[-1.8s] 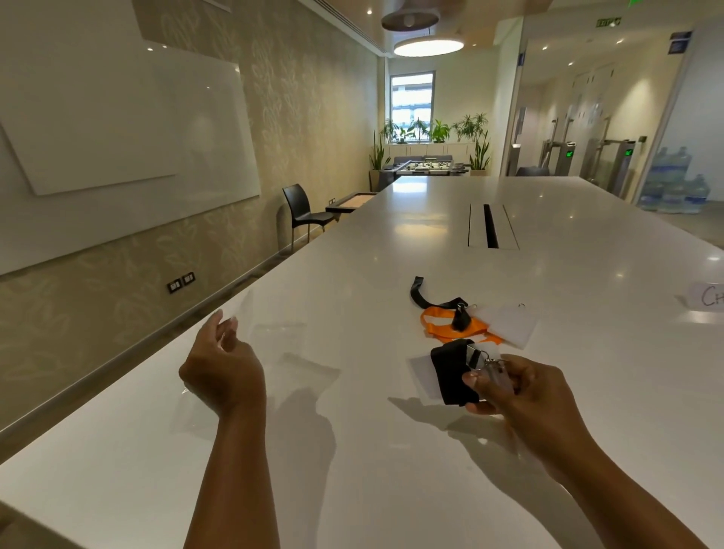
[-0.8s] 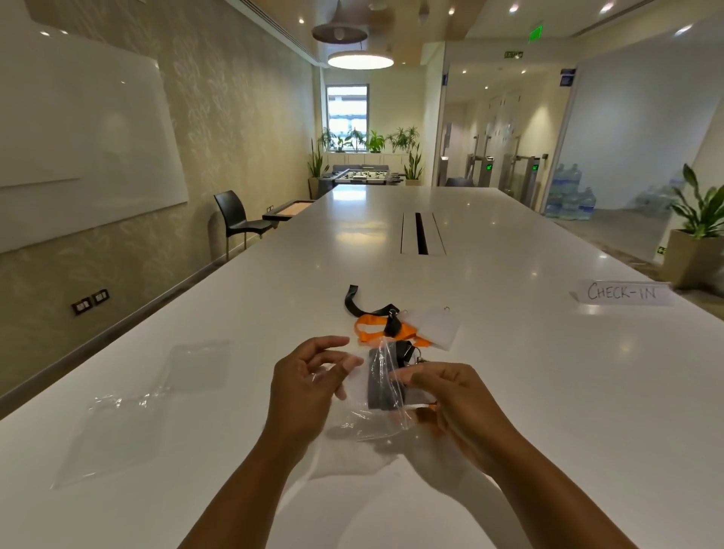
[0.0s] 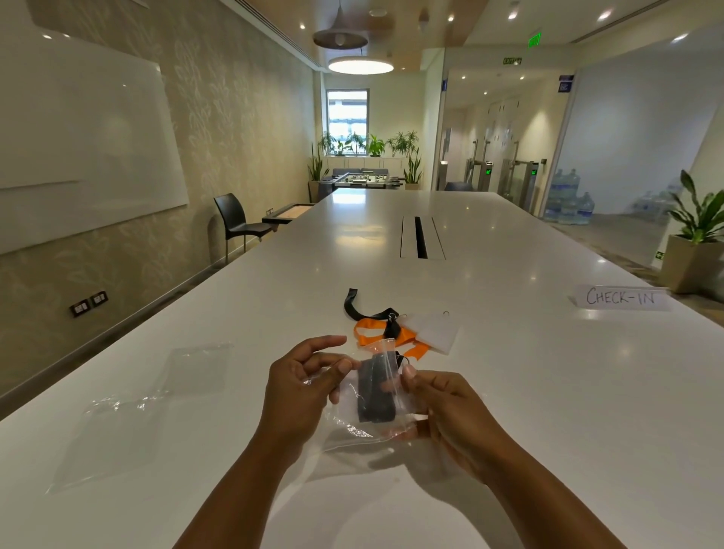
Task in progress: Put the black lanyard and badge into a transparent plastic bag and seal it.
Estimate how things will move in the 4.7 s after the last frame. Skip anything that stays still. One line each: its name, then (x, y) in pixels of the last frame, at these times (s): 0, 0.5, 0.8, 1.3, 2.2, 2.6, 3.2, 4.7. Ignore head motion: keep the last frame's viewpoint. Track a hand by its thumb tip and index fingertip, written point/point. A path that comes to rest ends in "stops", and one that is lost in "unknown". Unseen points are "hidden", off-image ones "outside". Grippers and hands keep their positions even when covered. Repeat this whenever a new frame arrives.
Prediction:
black lanyard with badge: (378, 387) (389, 376) (392, 360) (411, 358) (376, 378) (373, 377) (371, 379) (364, 374)
transparent plastic bag: (368, 398) (372, 385) (375, 367) (373, 384) (351, 369) (334, 350) (356, 344) (371, 324)
left hand: (347, 359)/(343, 340) (339, 352)/(322, 338) (409, 383)/(389, 406) (363, 381)/(355, 412) (352, 368)/(357, 382) (356, 370)/(347, 375) (335, 361)/(327, 335) (359, 364)/(350, 358)
right hand: (401, 372)/(379, 390) (395, 384)/(394, 391) (392, 386)/(385, 382) (408, 370)/(408, 363) (374, 397)/(402, 368) (374, 399)/(398, 356) (379, 421)/(383, 393) (389, 389)/(393, 368)

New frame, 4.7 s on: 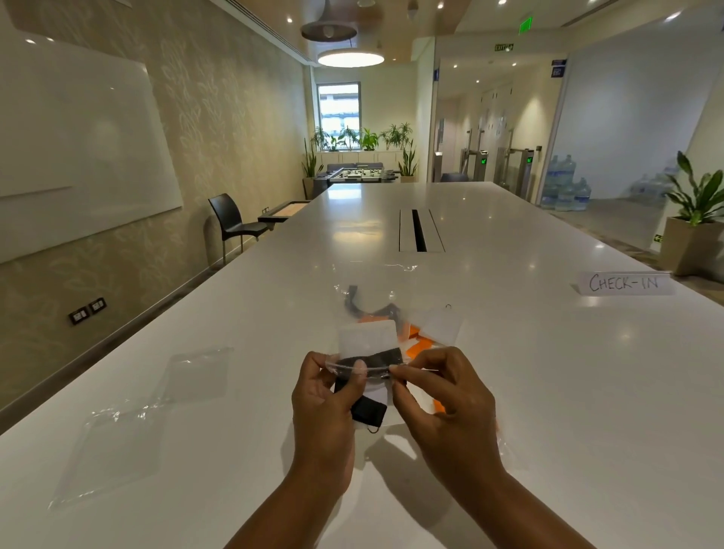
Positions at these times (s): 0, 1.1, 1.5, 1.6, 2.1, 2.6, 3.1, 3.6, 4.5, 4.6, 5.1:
black lanyard with badge: (369, 374) (362, 375) (379, 364) (389, 354) (399, 350) (388, 358) (402, 348) (374, 366) (388, 360) (376, 365) (393, 383)
transparent plastic bag: (373, 323) (362, 341) (380, 330) (388, 327) (394, 330) (384, 341) (395, 337) (369, 354) (386, 353) (376, 362) (393, 386)
left hand: (363, 365)/(353, 359) (337, 359)/(337, 349) (357, 363)/(359, 331) (361, 360)/(364, 334) (382, 375)/(364, 342) (368, 374)/(386, 365) (399, 379)/(395, 372) (352, 365)/(358, 370) (372, 367)/(370, 381) (357, 371)/(352, 375) (365, 372)/(366, 358)
right hand: (395, 388)/(398, 367) (355, 430)/(359, 375) (389, 381)/(384, 362) (402, 372)/(398, 356) (415, 367)/(415, 354) (414, 360)/(420, 354) (431, 353)/(432, 349) (378, 391)/(382, 355) (390, 403)/(400, 392) (386, 404)/(388, 386) (420, 384)/(415, 356)

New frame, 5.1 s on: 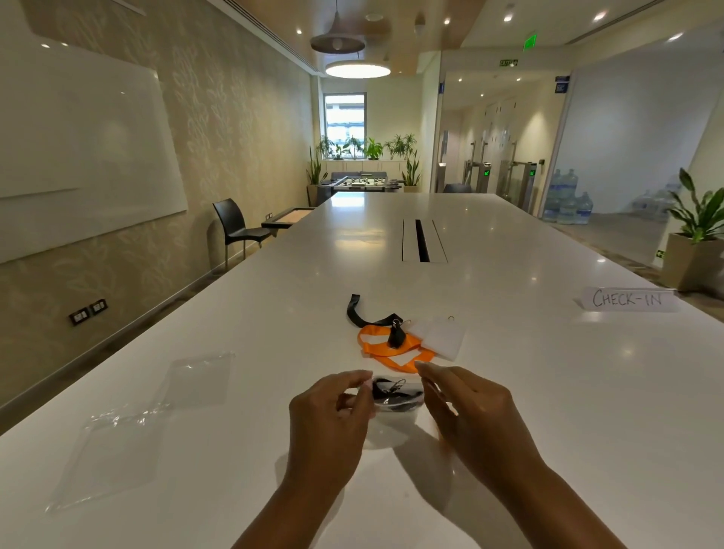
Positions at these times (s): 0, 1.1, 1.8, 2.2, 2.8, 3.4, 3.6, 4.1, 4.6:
black lanyard with badge: (396, 395) (389, 433) (399, 435) (402, 430) (405, 454) (392, 471) (381, 478) (381, 468) (397, 472)
transparent plastic bag: (396, 398) (390, 438) (402, 440) (406, 435) (409, 456) (393, 473) (380, 482) (382, 472) (399, 473)
left hand: (368, 383)/(369, 369) (366, 381)/(364, 387) (355, 386)/(343, 351) (353, 382)/(344, 352) (368, 397)/(385, 396) (371, 397)/(380, 396) (372, 395)/(382, 398) (374, 388)/(378, 391) (367, 409)/(379, 401)
right hand: (423, 398)/(418, 368) (416, 400)/(415, 407) (429, 383)/(435, 349) (423, 387)/(431, 358) (401, 406)/(388, 388) (391, 424)/(381, 403) (394, 428)/(393, 421) (402, 411)/(396, 412) (404, 410)/(408, 375)

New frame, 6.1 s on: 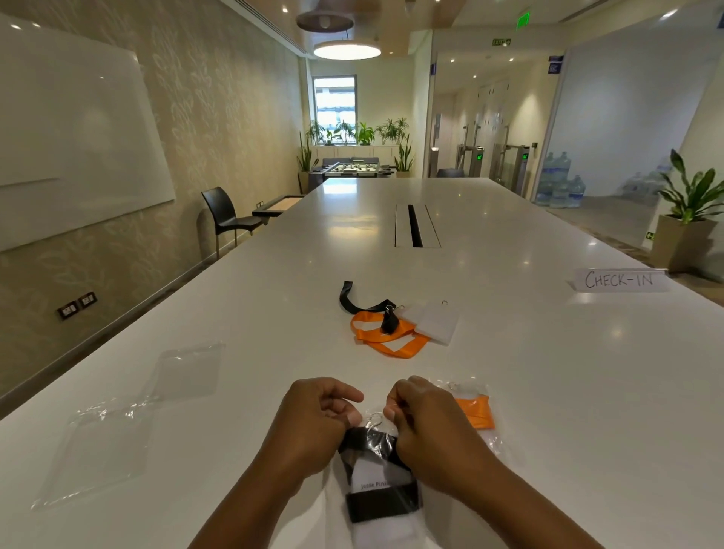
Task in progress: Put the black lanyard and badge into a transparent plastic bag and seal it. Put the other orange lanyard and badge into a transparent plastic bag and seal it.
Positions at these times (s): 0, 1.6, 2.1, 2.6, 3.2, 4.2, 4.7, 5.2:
black lanyard with badge: (380, 482) (486, 398) stops
transparent plastic bag: (380, 484) (497, 406) stops
orange lanyard with badge: (397, 332) (382, 327) (315, 412) (307, 398) (324, 419) (400, 431) (407, 425) (395, 422)
black lanyard with badge: (369, 307) (369, 307) (345, 317) (321, 328) (323, 330) (374, 355) (374, 355) (365, 345)
left hand: (354, 415)/(362, 401) (361, 368)/(362, 372) unknown
right hand: (385, 406)/(384, 414) (397, 340)/(385, 330) (319, 475)/(292, 445) (367, 404)/(354, 387) (375, 406)/(381, 360) (427, 364)/(413, 344) (410, 357)/(397, 358) (401, 362)/(390, 362)

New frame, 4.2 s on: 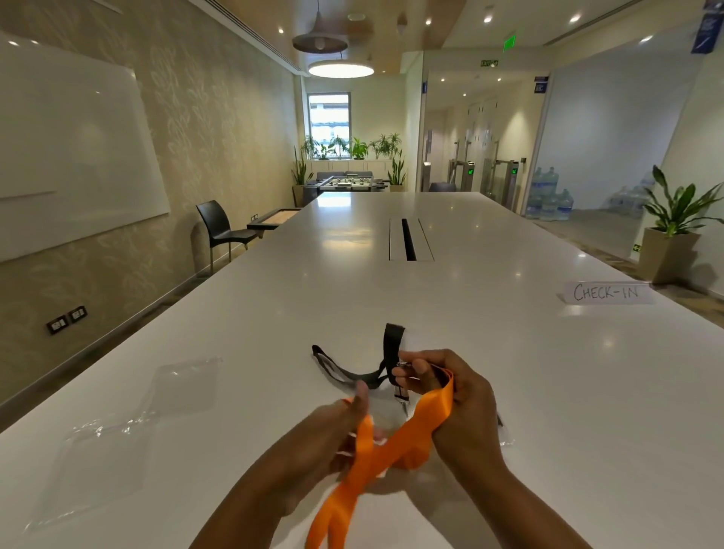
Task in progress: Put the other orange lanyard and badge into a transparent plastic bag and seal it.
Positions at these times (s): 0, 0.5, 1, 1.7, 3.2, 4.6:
orange lanyard with badge: (396, 444) (402, 437) (389, 435) (387, 427) (393, 439) (369, 403)
black lanyard with badge: (371, 364) (371, 364) (362, 359) (338, 320) (312, 336) (312, 336)
left hand: (372, 391)/(383, 420) (358, 361)/(341, 381) (359, 327)/(360, 337) (338, 328)/(332, 331) (375, 387)/(382, 381) (332, 366)/(339, 364)
right hand: (421, 377)/(408, 358) (405, 370)/(393, 371) (396, 375)/(386, 375) (408, 371)/(391, 365) (372, 406)/(371, 387) (364, 413)/(367, 434)

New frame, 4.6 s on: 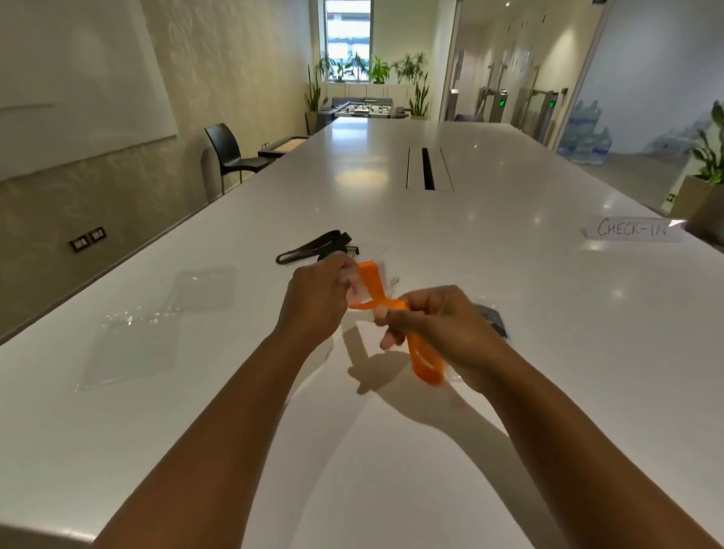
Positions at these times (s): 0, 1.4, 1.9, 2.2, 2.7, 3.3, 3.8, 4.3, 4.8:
orange lanyard with badge: (381, 306) (362, 268) (397, 319) (375, 327) (377, 325) (379, 323) (377, 327) (383, 325) (387, 309)
transparent plastic bag: (205, 290) (205, 290) (205, 290) (205, 290) (205, 290) (237, 284) (251, 292) (259, 294) (303, 290)
left hand: (346, 274)/(353, 272) (338, 253)/(341, 250) (387, 299)/(382, 287) (376, 304)/(360, 277) (314, 301)/(305, 266) (218, 301)/(234, 288) (267, 277)/(260, 284) (293, 287)/(268, 290) (292, 277)/(293, 268)
right hand: (377, 310)/(379, 328) (383, 301)/(391, 279) (392, 297)/(397, 266) (376, 311)/(397, 272) (382, 308)/(399, 273) (387, 308)/(403, 277) (385, 313)/(401, 281) (391, 307)/(411, 278) (402, 293)/(423, 271)

